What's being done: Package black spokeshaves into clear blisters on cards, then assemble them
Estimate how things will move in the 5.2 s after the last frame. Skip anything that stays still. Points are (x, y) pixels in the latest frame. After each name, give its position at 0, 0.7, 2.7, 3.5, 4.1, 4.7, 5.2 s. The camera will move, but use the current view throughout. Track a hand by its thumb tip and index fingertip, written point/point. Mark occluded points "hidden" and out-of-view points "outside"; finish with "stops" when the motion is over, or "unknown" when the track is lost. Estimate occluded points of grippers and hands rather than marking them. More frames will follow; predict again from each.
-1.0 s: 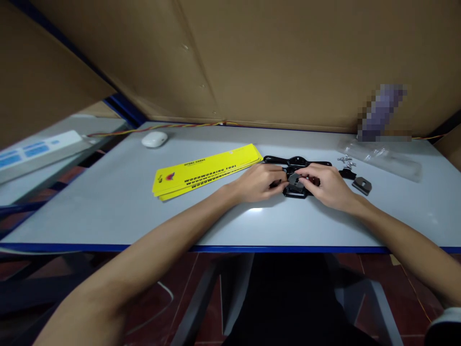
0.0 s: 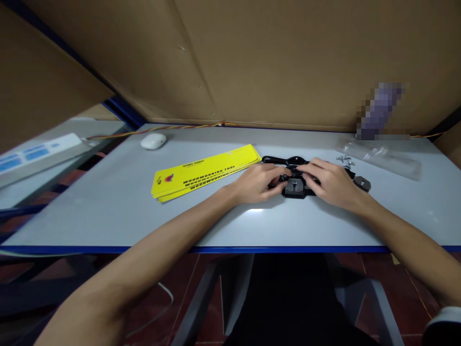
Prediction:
black cap plate: (349, 172) (346, 172) (294, 187) (295, 189) stops
silver thumb screw: hidden hidden (345, 159) (302, 180) (303, 184) (301, 188) (298, 189)
left hand: (285, 182)/(291, 176) (287, 185)/(294, 177) (292, 188)/(292, 178) (290, 190)/(298, 183) stops
right hand: (305, 174)/(295, 171) (349, 169)/(349, 167) (345, 163)/(348, 170) (303, 178)/(306, 183) (306, 185)/(306, 183) (307, 191)/(306, 190) (303, 191)/(301, 194)

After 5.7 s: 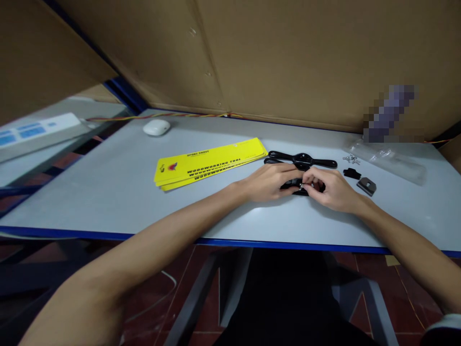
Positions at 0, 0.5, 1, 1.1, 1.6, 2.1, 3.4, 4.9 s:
left hand: (296, 187)/(304, 181) (298, 187)/(300, 184) (297, 187)/(306, 175) (296, 187)/(306, 175) (296, 187)/(306, 176) (296, 187)/(305, 178) (292, 179)/(297, 180) (287, 184)/(296, 175)
right hand: (307, 187)/(305, 186) (305, 187)/(300, 192) (306, 189)/(296, 185) (305, 188)/(295, 186) (301, 186)/(300, 184) (304, 186)/(305, 189) (304, 188)/(298, 184) (308, 187)/(301, 179)

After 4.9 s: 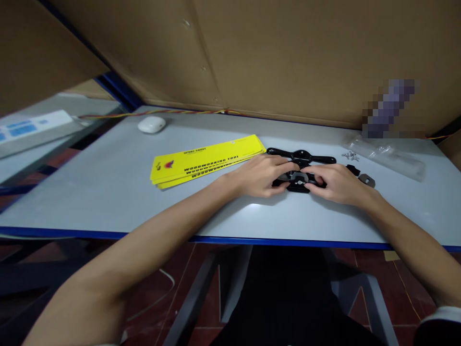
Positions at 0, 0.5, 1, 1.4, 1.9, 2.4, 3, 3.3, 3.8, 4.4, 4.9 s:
left hand: (286, 181)/(295, 172) (288, 187)/(276, 184) (290, 187)/(286, 180) (288, 186)/(291, 176) (285, 185)/(292, 176) (286, 185)/(293, 176) (285, 185)/(293, 175) (285, 184)/(293, 175) (285, 185)/(294, 175) (285, 185)/(288, 177) (284, 186)/(284, 181)
right hand: (307, 184)/(299, 176) (305, 185)/(299, 176) (306, 185)/(300, 177) (306, 183)/(299, 177) (306, 184)/(299, 177) (307, 185)/(299, 179) (304, 188)/(306, 193) (302, 191)/(291, 190) (307, 184)/(298, 184) (306, 188)/(301, 193) (307, 185)/(293, 179)

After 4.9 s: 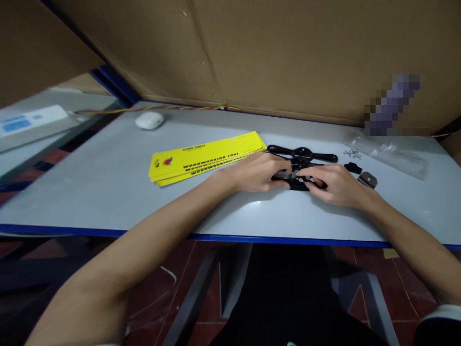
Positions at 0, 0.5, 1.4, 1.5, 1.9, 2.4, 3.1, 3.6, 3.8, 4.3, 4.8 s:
right hand: (308, 182)/(294, 177) (306, 183)/(292, 181) (313, 178)/(299, 178) (313, 176)/(298, 178) (311, 178)/(298, 178) (304, 181)/(307, 184) (309, 187)/(311, 193) (310, 184)/(295, 177) (307, 184)/(294, 180) (304, 181)/(302, 183) (303, 180)/(306, 185)

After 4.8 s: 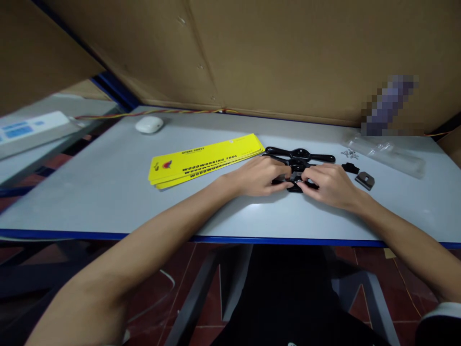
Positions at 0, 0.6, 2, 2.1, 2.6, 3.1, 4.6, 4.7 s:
left hand: (291, 184)/(284, 184) (293, 178)/(283, 181) (290, 185)/(284, 182) (290, 186)/(284, 182) (290, 188)/(285, 182) (290, 187)/(284, 182) (292, 169)/(285, 172) (291, 169)/(283, 173)
right hand: (301, 181)/(304, 185) (306, 187)/(305, 192) (300, 185)/(296, 180) stops

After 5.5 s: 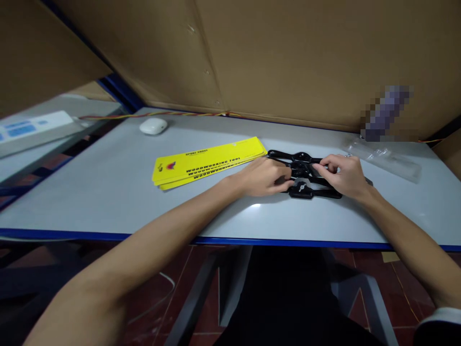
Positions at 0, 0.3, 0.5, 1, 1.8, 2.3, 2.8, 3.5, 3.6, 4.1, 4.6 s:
gray slotted steel blade: (314, 169) (308, 168) (305, 169) (300, 172) (302, 169) stops
black cap plate: (351, 172) (351, 172) (351, 172) (351, 172) (347, 170) (319, 163) (304, 172) stops
silver thumb screw: hidden hidden hidden hidden hidden hidden hidden (346, 155) (345, 156) (307, 155) (306, 165)
left hand: (292, 182)/(281, 184) (294, 196)/(279, 193) (294, 200)/(275, 194) (289, 173)/(287, 174) (289, 177)/(293, 163) (289, 177)/(294, 164) (290, 178)/(299, 162) (296, 174)/(299, 161) stops
right hand: (313, 164)/(319, 173) (310, 168)/(314, 172) (310, 172)/(308, 171) (309, 174)/(308, 178) (350, 174)/(347, 170) (319, 165)/(317, 165) (314, 162)/(311, 159) (343, 157)/(342, 159) (342, 156)/(342, 160) (309, 155)/(308, 156) (306, 163)/(308, 165)

